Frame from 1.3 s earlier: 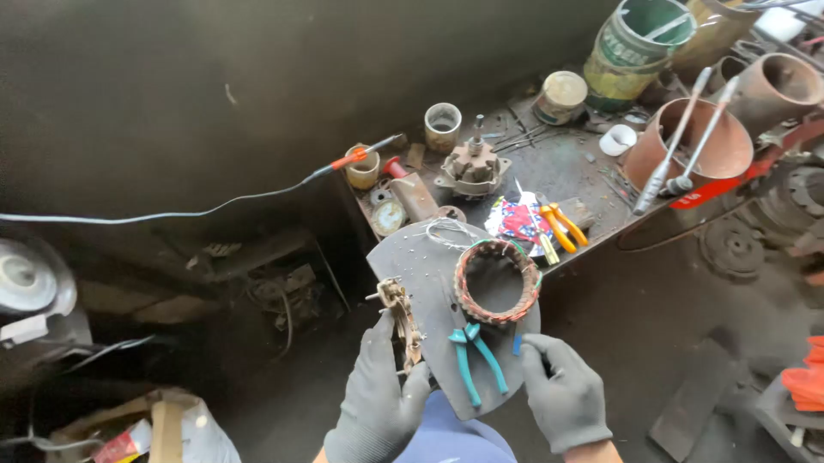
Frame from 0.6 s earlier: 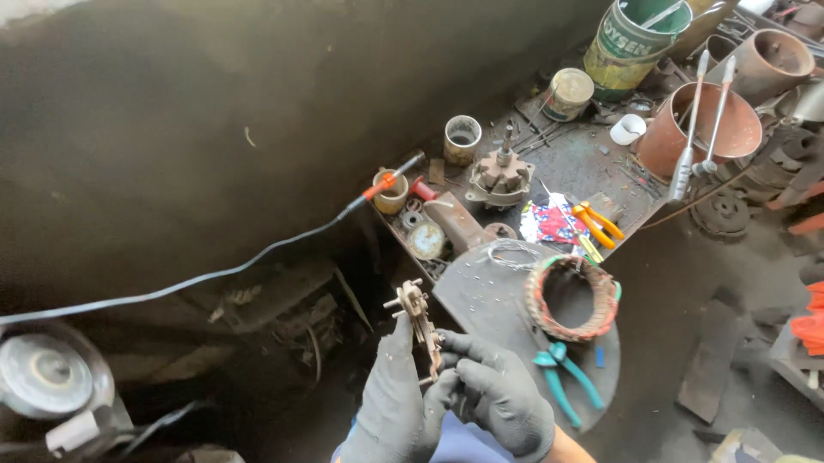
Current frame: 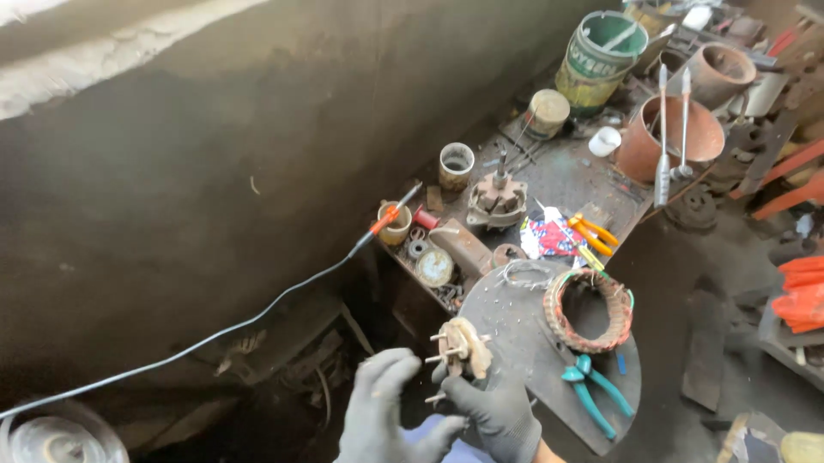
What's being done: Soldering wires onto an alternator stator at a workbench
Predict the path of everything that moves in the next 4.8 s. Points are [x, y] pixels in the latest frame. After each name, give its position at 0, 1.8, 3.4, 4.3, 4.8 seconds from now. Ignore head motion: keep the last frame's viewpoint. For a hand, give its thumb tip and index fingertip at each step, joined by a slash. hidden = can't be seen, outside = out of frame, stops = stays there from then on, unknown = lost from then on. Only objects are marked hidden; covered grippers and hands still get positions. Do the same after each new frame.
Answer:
alternator rectifier plate: [463, 350] hidden [464, 302] [476, 308] [479, 312]
orange-handled soldering iron: [389, 217] [484, 242] [512, 383] [486, 421] [488, 421]
right hand: [438, 375]/[442, 359] [452, 244]/[464, 241] outside/[480, 403] [478, 455]/[504, 435] [478, 452]/[506, 432]

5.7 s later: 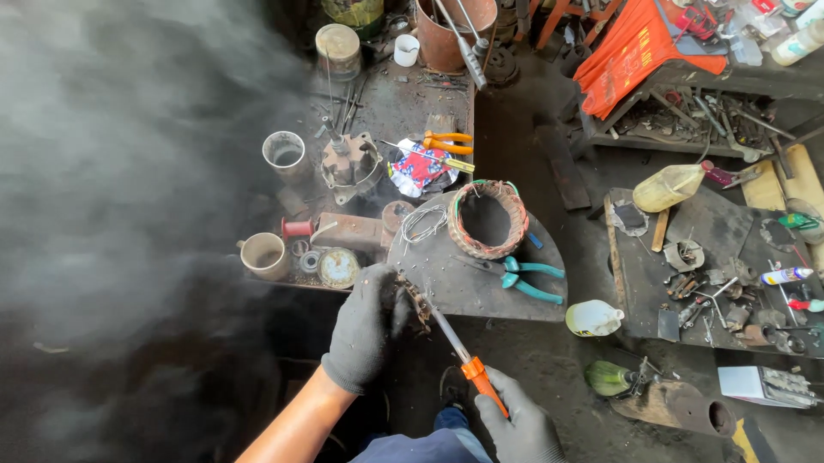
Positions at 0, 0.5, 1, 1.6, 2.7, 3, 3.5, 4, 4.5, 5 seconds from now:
left hand: [403, 299]/[396, 272] [411, 324]/[397, 272] [405, 302]/[397, 273] stops
right hand: [485, 400]/[487, 366] [480, 401]/[474, 383] [476, 404]/[480, 378] stops

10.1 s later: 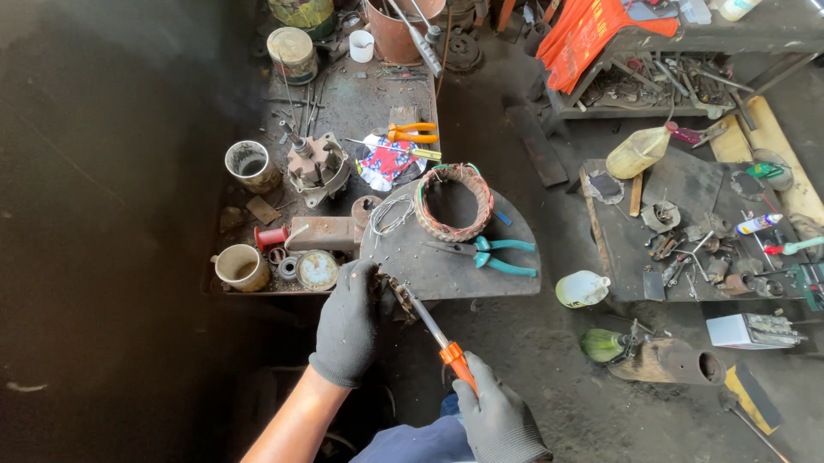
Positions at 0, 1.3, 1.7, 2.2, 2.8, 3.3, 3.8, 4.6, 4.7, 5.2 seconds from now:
alternator rectifier plate: [395, 295] [396, 294] [395, 295] [394, 295] [384, 283] [380, 261] [392, 265] [378, 273] [376, 272] [380, 277]
orange-handled soldering iron: [451, 354] [452, 356] [452, 355] [451, 354] [454, 355] [482, 343] [476, 341] [465, 336] [464, 336] [464, 343]
left hand: [389, 294]/[376, 269] [395, 298]/[378, 266] [393, 296]/[377, 265] [390, 295]/[376, 267] [384, 285]/[366, 271] [386, 292]/[387, 279] [394, 286]/[375, 252] [357, 263]/[353, 252] [359, 264]/[354, 253] [391, 306]/[376, 267]
right hand: [462, 386]/[468, 355] [462, 386]/[469, 354] [462, 385]/[470, 354] [462, 387]/[468, 353] [465, 388]/[469, 354] [485, 379]/[498, 346] [481, 375]/[494, 343] [478, 368]/[484, 330] [478, 368]/[482, 330] [478, 376]/[481, 336]

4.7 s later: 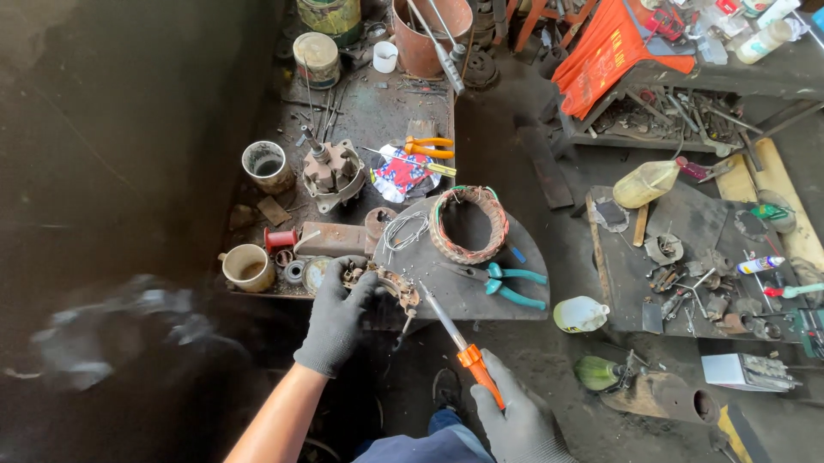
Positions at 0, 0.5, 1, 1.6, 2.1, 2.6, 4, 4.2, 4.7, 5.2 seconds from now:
alternator rectifier plate: [389, 284] [395, 291] [404, 294] [407, 308] stops
orange-handled soldering iron: [470, 356] [469, 364] [469, 367] stops
left hand: [372, 275]/[367, 264] [403, 322]/[392, 281] [406, 325]/[406, 298] [409, 349]/[405, 325] [400, 319]/[385, 293] [395, 312]/[378, 285] [398, 318]/[385, 288] stops
right hand: [482, 391]/[488, 352] [481, 398]/[487, 358] [481, 401]/[488, 362] [483, 415]/[490, 372] [481, 412]/[489, 374] [480, 407]/[489, 369] stops

